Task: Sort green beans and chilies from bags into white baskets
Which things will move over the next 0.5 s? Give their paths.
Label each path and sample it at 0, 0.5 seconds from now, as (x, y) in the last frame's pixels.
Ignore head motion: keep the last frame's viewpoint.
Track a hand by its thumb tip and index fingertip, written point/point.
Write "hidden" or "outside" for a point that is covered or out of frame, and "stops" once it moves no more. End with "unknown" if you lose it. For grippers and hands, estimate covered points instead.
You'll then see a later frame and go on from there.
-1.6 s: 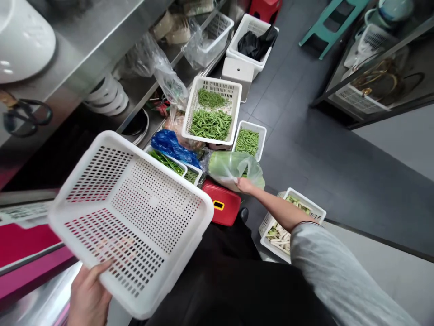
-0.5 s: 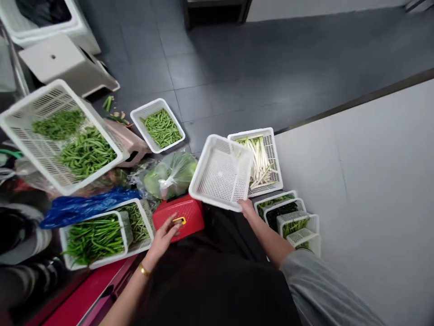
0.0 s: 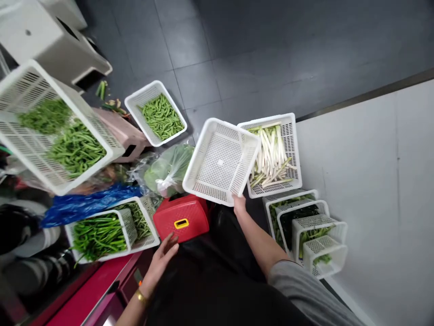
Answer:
empty white perforated basket: (221, 162) (173, 188)
right hand: (232, 194)/(234, 188) (207, 212)/(204, 206)

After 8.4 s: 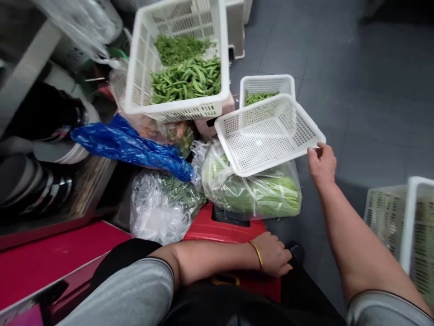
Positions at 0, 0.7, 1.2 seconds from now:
left hand: (296, 274)/(285, 260) (264, 227)/(260, 232) unknown

